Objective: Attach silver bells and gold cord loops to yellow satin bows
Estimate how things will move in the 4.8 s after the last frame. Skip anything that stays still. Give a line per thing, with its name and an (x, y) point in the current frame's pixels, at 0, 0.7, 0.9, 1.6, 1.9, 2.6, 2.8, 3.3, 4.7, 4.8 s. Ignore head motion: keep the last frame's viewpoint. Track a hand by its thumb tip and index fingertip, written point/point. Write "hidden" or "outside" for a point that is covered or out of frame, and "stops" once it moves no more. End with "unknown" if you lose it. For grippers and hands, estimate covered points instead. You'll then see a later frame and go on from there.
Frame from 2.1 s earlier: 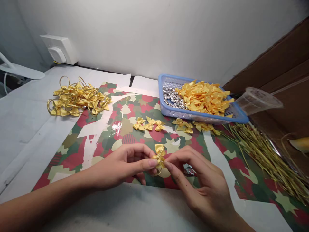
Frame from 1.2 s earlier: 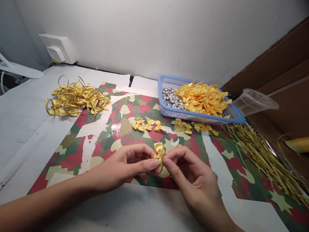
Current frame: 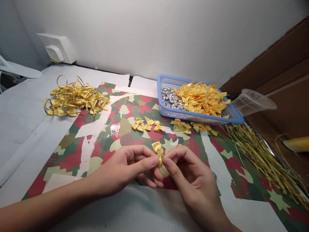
yellow satin bow: (159, 155) (159, 155) (158, 154) (158, 154) (159, 155) (156, 153) (154, 152) (150, 146) (155, 166) (155, 165)
left hand: (165, 158)/(161, 169) (165, 159)/(159, 167) (164, 158)/(158, 167) (164, 160)/(158, 168) (164, 161)/(157, 168) (158, 156)/(152, 165) (155, 154)/(149, 162) (150, 151)/(145, 157) (158, 166)/(152, 171) (156, 166)/(152, 171)
right hand: (164, 157)/(164, 165) (164, 157)/(165, 166) (164, 155)/(165, 164) (165, 156)/(165, 165) (164, 159)/(163, 166) (161, 156)/(160, 165) (161, 157)/(161, 166) (157, 159)/(158, 164) (158, 164)/(155, 171) (160, 164)/(156, 172)

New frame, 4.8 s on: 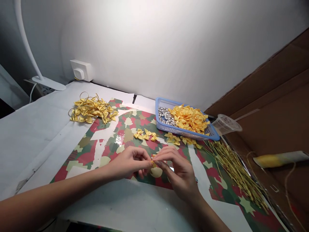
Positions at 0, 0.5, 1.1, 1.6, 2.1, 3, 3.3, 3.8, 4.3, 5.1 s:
yellow satin bow: (153, 162) (153, 162) (154, 161) (154, 161) (155, 162) (153, 155) (156, 163) (153, 162) (152, 164) (143, 140)
sewing needle with yellow thread: hidden hidden (184, 153) (210, 155) (213, 155) (158, 179) hidden hidden hidden (176, 155)
left hand: (154, 164)/(150, 168) (153, 164)/(149, 168) (153, 164)/(148, 168) (153, 166)/(149, 168) (153, 165)/(149, 168) (152, 155)/(146, 159) (153, 163)/(147, 168) (153, 160)/(145, 167) (153, 162)/(148, 165) (143, 139)/(138, 142)
right hand: (157, 161)/(154, 165) (157, 158)/(159, 161) (187, 149)/(187, 154) (214, 151)/(211, 156) (217, 152)/(216, 157) (156, 176)/(161, 182) (162, 150)/(159, 166) (163, 158)/(163, 157) (156, 170)/(157, 166) (178, 161)/(179, 163)

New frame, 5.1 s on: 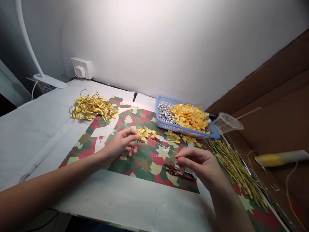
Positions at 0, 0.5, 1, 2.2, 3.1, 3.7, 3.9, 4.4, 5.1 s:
yellow satin bow: (142, 137) (144, 142) (148, 146) (153, 148) (151, 146) stops
sewing needle with yellow thread: (175, 152) (181, 156) (161, 154) hidden hidden hidden hidden hidden hidden
left hand: (142, 136)/(137, 139) (149, 145)/(140, 147) (150, 149)/(144, 147) (153, 149)/(150, 153) (152, 147)/(147, 151) (153, 150)/(147, 150) (153, 149)/(148, 150) stops
right hand: (176, 158)/(177, 160) (185, 159)/(184, 158) (162, 156)/(163, 159) (151, 155)/(151, 160) (151, 154)/(149, 161) (152, 152)/(152, 160) stops

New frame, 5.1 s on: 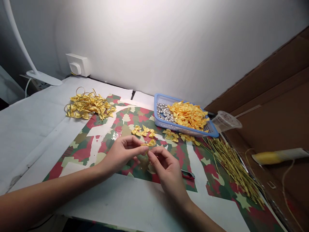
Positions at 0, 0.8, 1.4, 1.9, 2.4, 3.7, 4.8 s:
yellow satin bow: (149, 144) (150, 151) (150, 157) (149, 151) (150, 160) (151, 149) (149, 146)
left hand: (150, 148)/(144, 150) (151, 153)/(142, 157) (153, 160)/(145, 164) (150, 154)/(142, 157) (149, 164)/(144, 166) (152, 152)/(145, 154) (152, 150)/(148, 149)
right hand: (149, 151)/(149, 157) (157, 149)/(156, 153) (154, 149)/(154, 156) (154, 155)/(152, 159) (154, 155)/(150, 158) (158, 158)/(156, 162) (155, 158)/(151, 162)

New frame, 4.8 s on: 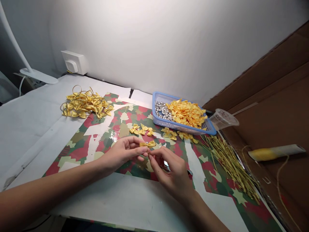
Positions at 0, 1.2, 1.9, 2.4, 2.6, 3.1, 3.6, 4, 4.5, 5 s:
yellow satin bow: (147, 144) (147, 145) (148, 145) (145, 144) (147, 149) (147, 155) (149, 155) (149, 156) (149, 159) (149, 160)
sewing needle with yellow thread: hidden hidden hidden hidden hidden hidden hidden (157, 147) (177, 136) (182, 136)
left hand: (150, 148)/(145, 148) (149, 149)/(145, 149) (150, 149)/(145, 150) (148, 148)/(143, 150) (149, 151)/(143, 153) (151, 157)/(145, 160) (151, 156)/(145, 159) (151, 157)/(144, 161) (151, 159)/(143, 161) (149, 162)/(144, 162)
right hand: (153, 156)/(149, 161) (146, 153)/(149, 161) (147, 151)/(149, 158) (152, 147)/(153, 151) (154, 148)/(153, 147) (150, 152)/(152, 158) (152, 149)/(151, 152) (159, 144)/(158, 148) (180, 135)/(179, 137) (185, 134)/(185, 135)

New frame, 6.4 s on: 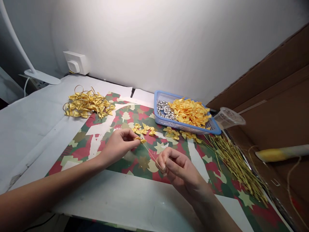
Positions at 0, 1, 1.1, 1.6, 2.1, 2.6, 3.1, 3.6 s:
yellow satin bow: (141, 140) (141, 136) (141, 136) (141, 136) (146, 160) (147, 160) (146, 162) (147, 163)
sewing needle with yellow thread: (165, 162) (154, 169) (154, 169) (156, 168) (180, 151) (173, 153) (184, 154) (187, 144)
left hand: (141, 142)/(137, 143) (142, 139)/(138, 141) (142, 139)/(138, 141) (143, 136)/(138, 139) (144, 149)/(144, 152) (153, 158)/(151, 158) (149, 154)/(148, 158) (149, 156)/(146, 160)
right hand: (166, 159)/(167, 166) (156, 164)/(156, 169) (156, 164)/(156, 168) (157, 161)/(157, 166) (182, 145)/(180, 149) (174, 149)/(172, 154) (185, 156)/(182, 161) (186, 144)/(186, 150)

